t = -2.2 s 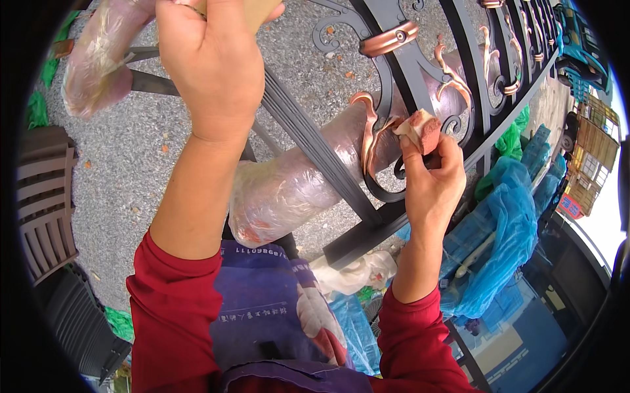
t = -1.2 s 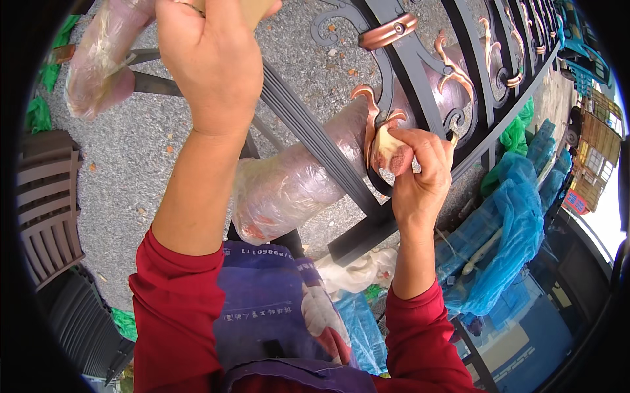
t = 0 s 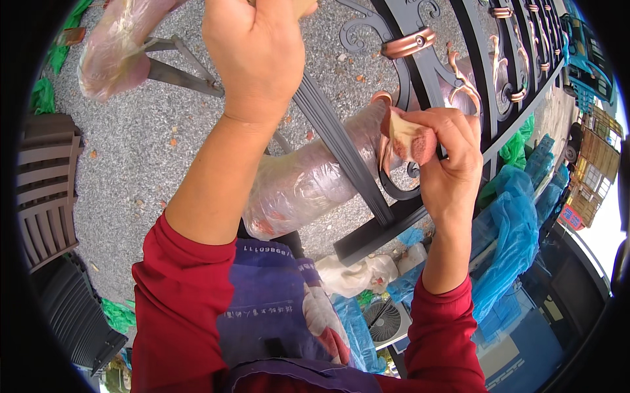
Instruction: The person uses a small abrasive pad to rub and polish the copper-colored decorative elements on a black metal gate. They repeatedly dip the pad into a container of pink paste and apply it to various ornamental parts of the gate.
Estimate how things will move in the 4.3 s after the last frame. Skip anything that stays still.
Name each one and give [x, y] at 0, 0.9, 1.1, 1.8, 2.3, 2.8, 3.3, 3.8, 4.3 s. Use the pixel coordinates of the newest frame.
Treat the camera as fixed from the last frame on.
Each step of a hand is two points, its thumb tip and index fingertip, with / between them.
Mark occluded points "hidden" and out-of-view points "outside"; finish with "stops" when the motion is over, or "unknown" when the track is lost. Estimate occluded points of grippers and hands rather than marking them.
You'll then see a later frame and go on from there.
small copper-stained sponge pad: [407, 138] [393, 167] [406, 171] [428, 183] [471, 176] [480, 254] [424, 318] hidden hidden
cardboard palette with pink-copper paste: [291, 3] outside outside outside outside [179, 14] [354, 164] hidden hidden
left hand: outside outside outside outside outside [144, 137]/[141, 73] [193, 317]/[203, 203] unknown
right hand: [421, 141]/[412, 119] [406, 166]/[400, 150] [414, 169]/[409, 151] [433, 180]/[437, 171] [467, 187]/[466, 174] [475, 268]/[472, 247] [410, 329]/[424, 309] unknown

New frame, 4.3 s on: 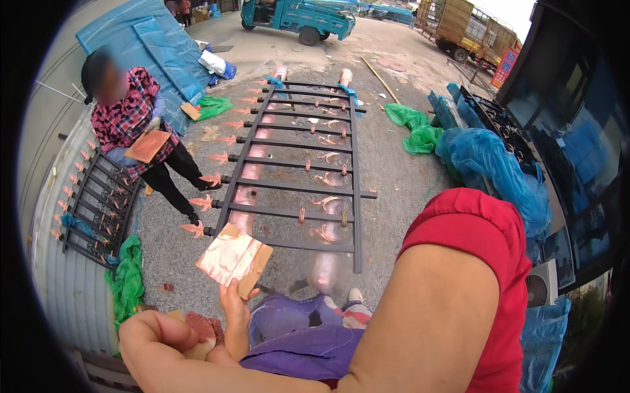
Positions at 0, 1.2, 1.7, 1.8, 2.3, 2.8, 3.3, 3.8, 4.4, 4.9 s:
small copper-stained sponge pad: [200, 332] [325, 191] [319, 219] [323, 220] [326, 218] [327, 244] [355, 213] [348, 205] [348, 210] [348, 213]
cardboard palette with pink-copper paste: [234, 259] [275, 221] [306, 213] [308, 214] [311, 213] [280, 245] [249, 214] [246, 217] stops
left hand: [234, 280]/[232, 269] [279, 248]/[276, 238] [320, 236]/[309, 228] [320, 237]/[309, 229] [315, 238]/[312, 229] [278, 258]/[277, 254] [248, 228]/[248, 227] stops
right hand: [237, 369]/[226, 361] [330, 195]/[322, 183] [328, 214]/[320, 207] [330, 214]/[322, 207] [333, 215]/[327, 208] [333, 244]/[332, 240] [356, 214]/[356, 211] [350, 206]/[349, 204] [351, 210]/[348, 210] [350, 211]/[349, 210]

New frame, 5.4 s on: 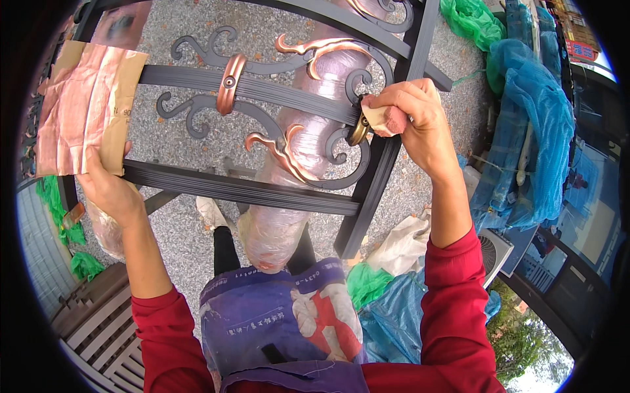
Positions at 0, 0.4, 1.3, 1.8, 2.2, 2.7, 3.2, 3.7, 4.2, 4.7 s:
small copper-stained sponge pad: [383, 117] [384, 117] [361, 152] [362, 153] [372, 113] [376, 124] [408, 94] [373, 85] [393, 123] [373, 164]
right hand: [391, 112]/[380, 102] [391, 117]/[380, 107] [372, 156]/[367, 142] [377, 153]/[369, 139] [382, 123]/[382, 111] [394, 120]/[380, 108] [407, 105]/[402, 89] [387, 88]/[381, 79] [399, 125]/[394, 114] [382, 166]/[370, 148]

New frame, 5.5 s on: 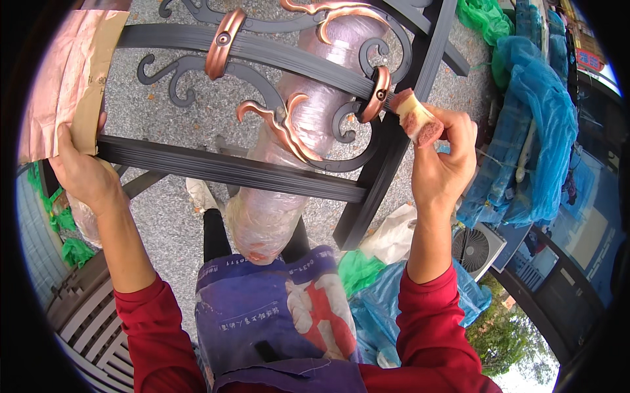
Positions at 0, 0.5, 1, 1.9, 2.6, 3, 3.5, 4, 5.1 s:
small copper-stained sponge pad: [416, 118] [399, 78] [378, 139] [320, 165] [330, 162] [328, 111] [285, 131] [231, 77] [359, 34]
cardboard palette with pink-copper paste: [71, 84] [70, 83] [66, 87] [59, 104] [61, 105] [61, 102] [59, 103] [64, 88] [68, 80]
right hand: [410, 127]/[416, 115] [403, 91]/[410, 81] [385, 142]/[386, 128] [344, 162]/[327, 142] [348, 161]/[333, 141] [343, 122]/[340, 104] [298, 134]/[288, 110] [255, 96]/[241, 69] [362, 50]/[375, 41]

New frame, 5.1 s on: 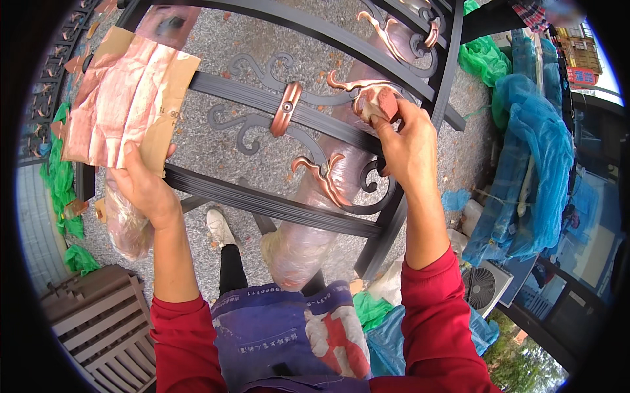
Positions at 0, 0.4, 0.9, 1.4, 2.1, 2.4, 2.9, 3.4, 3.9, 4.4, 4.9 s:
small copper-stained sponge pad: [379, 106] [434, 128] [435, 142] [389, 200] [429, 292] [430, 262] [403, 294] [392, 315] [401, 320] [463, 333] [503, 334]
cardboard palette with pink-copper paste: [128, 101] [133, 100] [136, 101] [123, 97] [74, 320] [127, 356] [91, 311] [93, 313] [138, 352] [419, 384] [504, 328]
left hand: [127, 144]/[128, 134] [124, 145]/[131, 141] [124, 143]/[132, 139] [133, 143]/[142, 137] [93, 305]/[91, 292] [135, 348]/[131, 338] [108, 302]/[108, 290] [107, 300]/[109, 288] [137, 322]/[139, 308] [329, 355]/[330, 337] [462, 312]/[454, 304]
right hand: [381, 120]/[390, 111] [431, 138]/[439, 128] [425, 154]/[434, 146] [383, 213]/[396, 207] [415, 296]/[431, 282] [420, 267]/[431, 255] [399, 300]/[408, 297] [384, 321]/[395, 319] [393, 322]/[401, 320] [459, 338]/[457, 334] [500, 338]/[500, 331]

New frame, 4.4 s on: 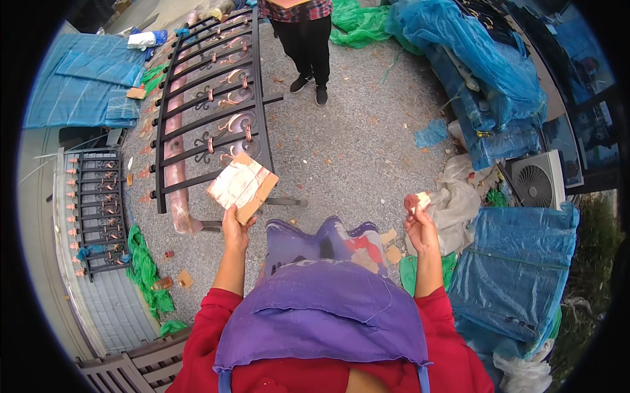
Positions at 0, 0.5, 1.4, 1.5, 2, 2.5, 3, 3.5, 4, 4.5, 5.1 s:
small copper-stained sponge pad: [417, 201] [431, 162] [415, 95] [420, 90] [467, 77] [502, 64] [487, 46] [485, 49] [490, 43] stops
cardboard palette with pink-copper paste: [242, 187] [320, 143] [404, 77] [408, 74] [457, 67] [494, 55] [477, 40] [477, 44] [483, 39] stops
left hand: [232, 207]/[238, 204] [295, 158]/[300, 161] [385, 95]/[388, 98] [391, 90]/[393, 94] [440, 80]/[439, 83] [484, 62]/[483, 65] [474, 48]/[473, 51] [466, 42]/[463, 51] [463, 27]/[479, 37] [431, 18]/[446, 24] [366, 6]/[361, 4]
right hand: [420, 208]/[417, 208] [434, 168]/[430, 164] [416, 103]/[426, 109] [421, 99]/[430, 106] [474, 118]/[472, 125] [476, 157]/[475, 162] [477, 175]/[476, 178] [520, 101]/[503, 97] [524, 62]/[501, 50] [456, 40]/[453, 33] [389, 27]/[378, 20]

